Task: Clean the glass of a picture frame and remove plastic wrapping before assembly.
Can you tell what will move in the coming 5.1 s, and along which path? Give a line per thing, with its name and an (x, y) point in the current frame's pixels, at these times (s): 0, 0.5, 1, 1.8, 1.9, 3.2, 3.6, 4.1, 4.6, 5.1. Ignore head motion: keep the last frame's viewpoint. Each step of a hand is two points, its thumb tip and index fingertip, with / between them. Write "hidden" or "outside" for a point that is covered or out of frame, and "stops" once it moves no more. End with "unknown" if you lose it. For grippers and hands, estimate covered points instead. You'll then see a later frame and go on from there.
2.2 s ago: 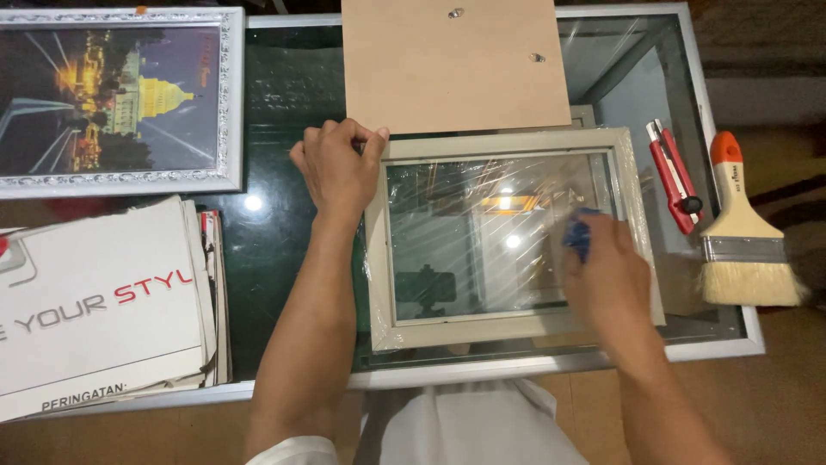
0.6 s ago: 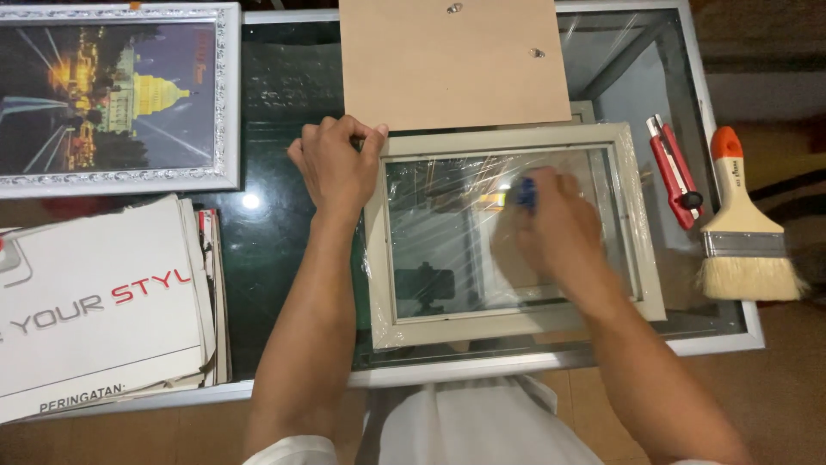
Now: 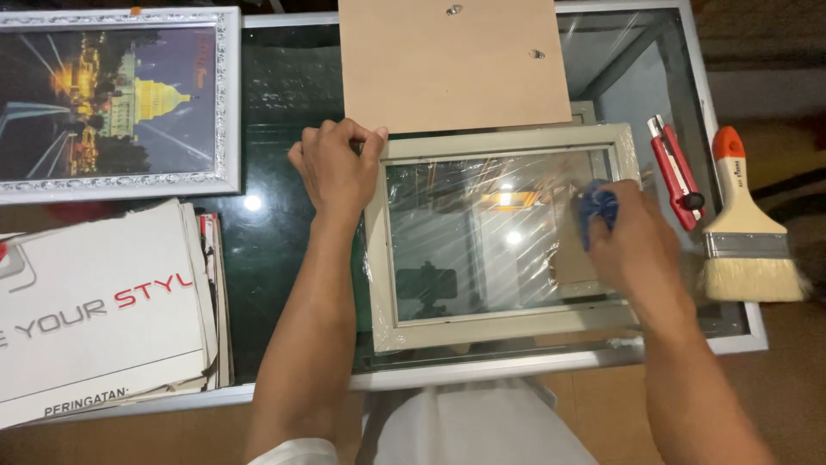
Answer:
blue cleaning cloth: (596, 211) (378, 203) (608, 181) (626, 308) (627, 297) (593, 264) (410, 265) (570, 228) (559, 215) (422, 209)
right hand: (598, 224)/(607, 193) (399, 228)/(389, 197) (611, 193)/(616, 163) (630, 327)/(623, 299) (624, 313)/(614, 283) (597, 279)/(598, 245) (421, 296)/(414, 259) (565, 248)/(575, 228) (560, 230)/(569, 204) (423, 226)/(423, 201)

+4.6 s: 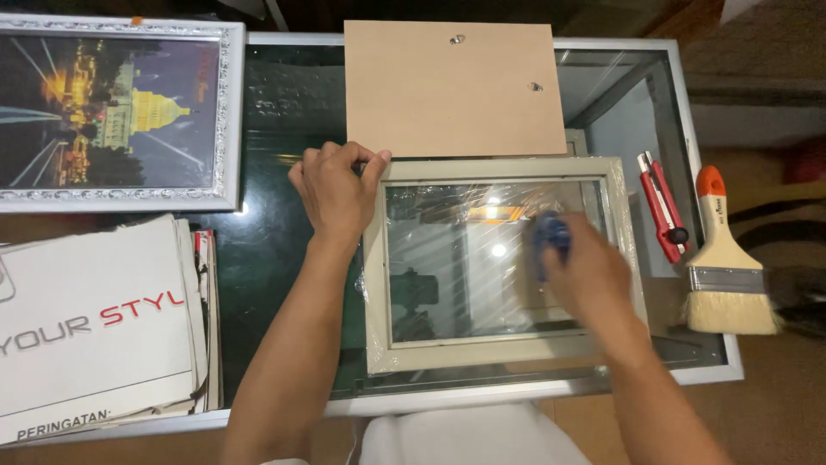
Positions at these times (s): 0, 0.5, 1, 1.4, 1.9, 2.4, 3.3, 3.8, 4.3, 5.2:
blue cleaning cloth: (550, 240) (418, 232) (493, 217) (464, 204) (434, 218) (590, 212) (427, 305) (550, 300) (514, 307) (568, 228)
right hand: (551, 255)/(559, 230) (419, 249)/(419, 225) (492, 243)/(507, 208) (470, 222)/(466, 195) (442, 236)/(442, 218) (592, 223)/(595, 208) (453, 331)/(425, 310) (585, 320)/(542, 308) (537, 314)/(514, 316) (569, 239)/(567, 216)

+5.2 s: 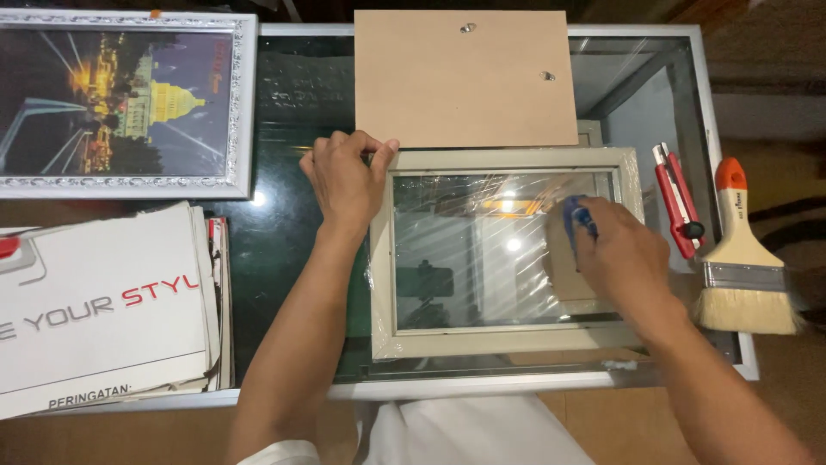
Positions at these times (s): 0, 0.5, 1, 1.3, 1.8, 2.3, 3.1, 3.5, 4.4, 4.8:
blue cleaning cloth: (578, 221) (436, 209) (468, 209) (391, 196) (583, 190) (489, 187) (596, 298) (428, 282) (396, 287) (601, 278)
right hand: (579, 232)/(577, 209) (443, 225)/(446, 211) (474, 227)/(475, 199) (409, 211)/(401, 198) (572, 204)/(589, 202) (495, 208)/(501, 194) (628, 315)/(589, 295) (435, 279)/(429, 284) (405, 280)/(400, 286) (633, 292)/(595, 276)

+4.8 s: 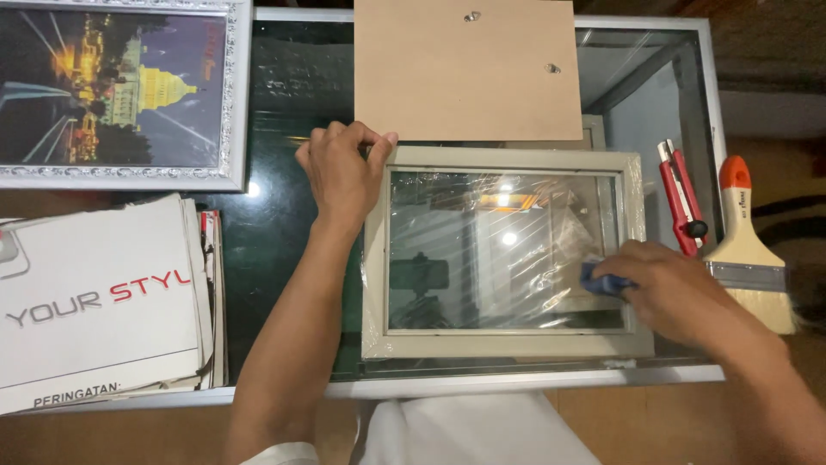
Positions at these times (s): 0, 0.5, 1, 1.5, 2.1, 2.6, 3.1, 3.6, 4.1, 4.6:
blue cleaning cloth: (604, 279) (449, 246) (500, 222) (589, 206) (532, 191) (399, 189) (420, 317) (542, 209) (534, 223) (524, 237)
cream picture frame with glass and plastic wrap: (506, 252) (507, 250) (508, 250) (509, 251) (509, 251) (509, 251) (509, 251) (524, 258) stops
left hand: (392, 136)/(381, 150) (393, 142)/(378, 152) (389, 142)/(375, 151) (388, 138)/(378, 153) (392, 141)/(377, 150) (389, 143)/(376, 152) (389, 143)/(375, 153) (538, 236)/(532, 195) (518, 224)/(527, 209) (541, 259)/(543, 202)
right hand: (636, 293)/(598, 276) (460, 263)/(449, 233) (498, 240)/(499, 208) (597, 216)/(595, 188) (539, 199)/(538, 181) (413, 204)/(411, 191) (431, 333)/(420, 328) (566, 199)/(551, 184) (545, 221)/(539, 197) (516, 219)/(548, 177)

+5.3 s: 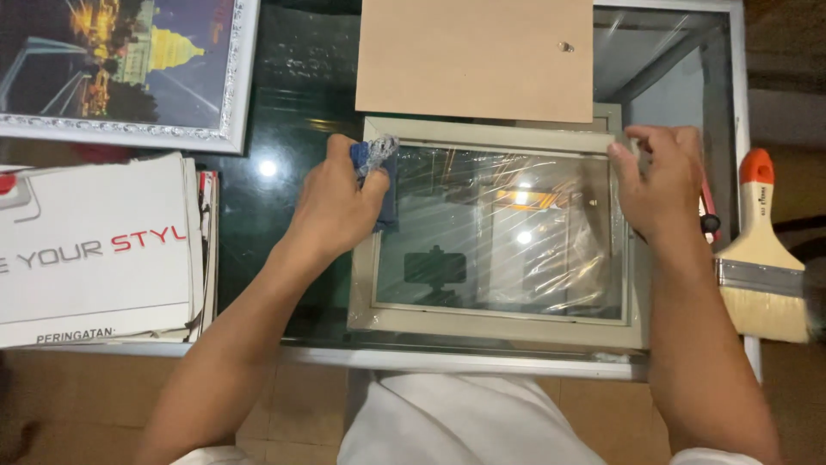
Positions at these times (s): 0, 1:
left hand: (374, 174)/(360, 171) (577, 190)/(566, 181)
right hand: (619, 149)/(631, 136) (662, 141)/(635, 135)

